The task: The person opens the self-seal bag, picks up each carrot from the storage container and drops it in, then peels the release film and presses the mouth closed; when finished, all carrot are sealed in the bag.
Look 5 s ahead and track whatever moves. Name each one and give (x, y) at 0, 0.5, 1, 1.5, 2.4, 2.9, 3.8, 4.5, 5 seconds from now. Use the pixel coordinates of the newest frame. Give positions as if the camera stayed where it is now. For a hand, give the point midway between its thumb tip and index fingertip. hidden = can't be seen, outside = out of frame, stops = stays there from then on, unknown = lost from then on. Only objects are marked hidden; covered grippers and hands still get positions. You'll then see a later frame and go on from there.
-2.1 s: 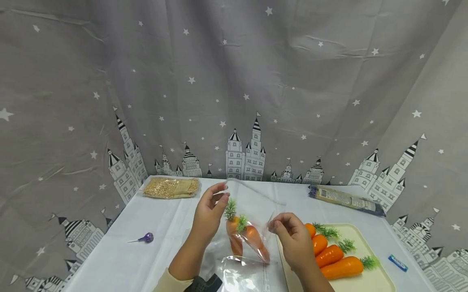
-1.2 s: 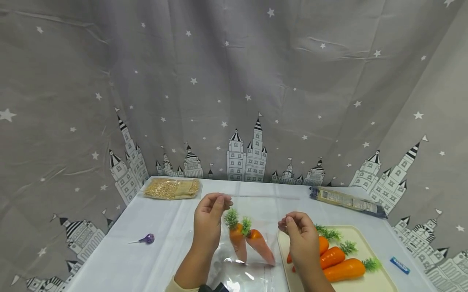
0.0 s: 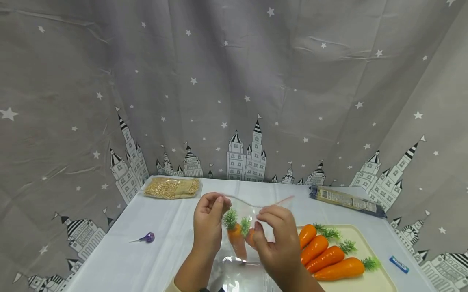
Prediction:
clear self-seal bag with two carrots: (249, 230) (239, 239) stops
left hand: (214, 196) (218, 198) (221, 200) (223, 202) (225, 203) (225, 203) (226, 205) stops
right hand: (250, 218) (220, 207) (221, 201) (222, 200) (225, 199) (226, 201) (227, 203) stops

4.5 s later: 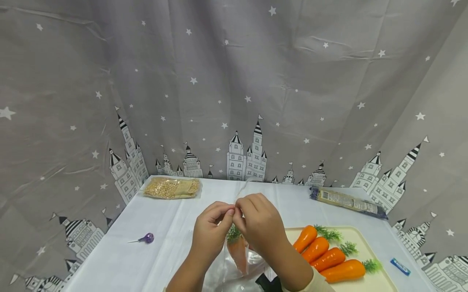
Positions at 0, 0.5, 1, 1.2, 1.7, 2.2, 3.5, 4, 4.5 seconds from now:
clear self-seal bag with two carrots: (239, 243) (239, 244) (239, 244) (240, 244) (242, 243) (242, 243) (245, 240) (248, 239) (250, 238)
right hand: (231, 206) (229, 207) (232, 205) (233, 205) (230, 205) (232, 205) (241, 204) (245, 202) (253, 197)

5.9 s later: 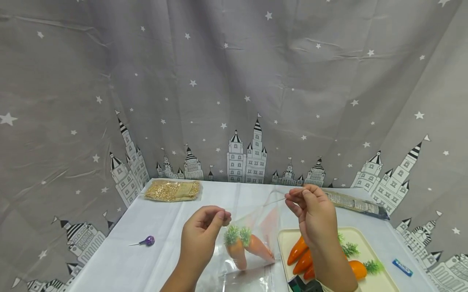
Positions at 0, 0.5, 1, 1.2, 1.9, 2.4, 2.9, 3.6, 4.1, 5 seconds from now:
thin release film strip: (278, 199) (290, 198) (299, 198) (302, 199) (313, 201) (315, 203) (322, 206) (354, 220) (379, 220) (384, 222)
left hand: (216, 212) (213, 212) (212, 212) (212, 212) (212, 213) stops
right hand: (292, 189) (307, 187) (319, 187) (325, 187) (344, 189) (357, 190) (369, 191) (377, 198) (394, 199) (379, 197)

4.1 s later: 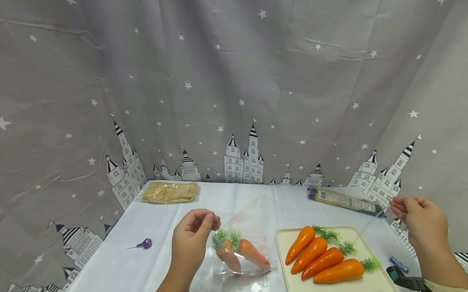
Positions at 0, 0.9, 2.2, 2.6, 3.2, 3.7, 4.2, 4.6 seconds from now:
thin release film strip: (375, 218) (380, 220) (376, 245) stops
left hand: (205, 214) (206, 214) (208, 213) (207, 214) (198, 207) (203, 214) stops
right hand: (390, 198) (375, 195) (280, 212) (265, 214) (268, 213) (269, 213) (272, 212) (274, 212)

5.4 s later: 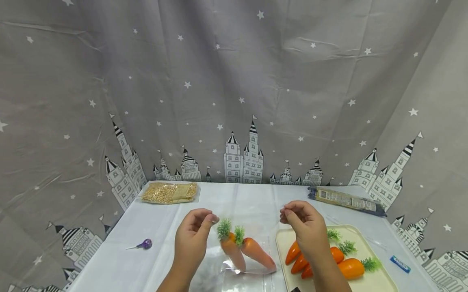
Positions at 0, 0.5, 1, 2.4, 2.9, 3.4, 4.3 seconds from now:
left hand: (205, 214) (204, 216) (207, 219) (215, 217) (214, 217) (209, 216) (223, 234)
right hand: (276, 209) (278, 213) (279, 214) (246, 217) (223, 222) (248, 222) (260, 223)

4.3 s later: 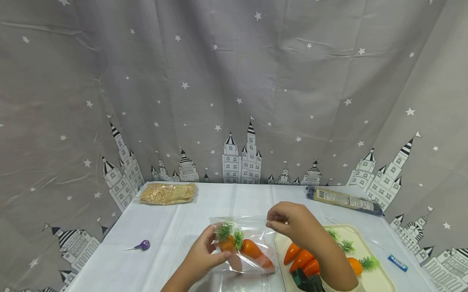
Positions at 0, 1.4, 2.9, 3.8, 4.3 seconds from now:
clear self-seal bag with two carrots: (245, 244) (242, 237) (221, 199) (221, 207) (222, 207)
left hand: (221, 235) (219, 235) (200, 191) (199, 200) (196, 198)
right hand: (259, 224) (245, 249) (221, 205) (222, 212) (228, 212)

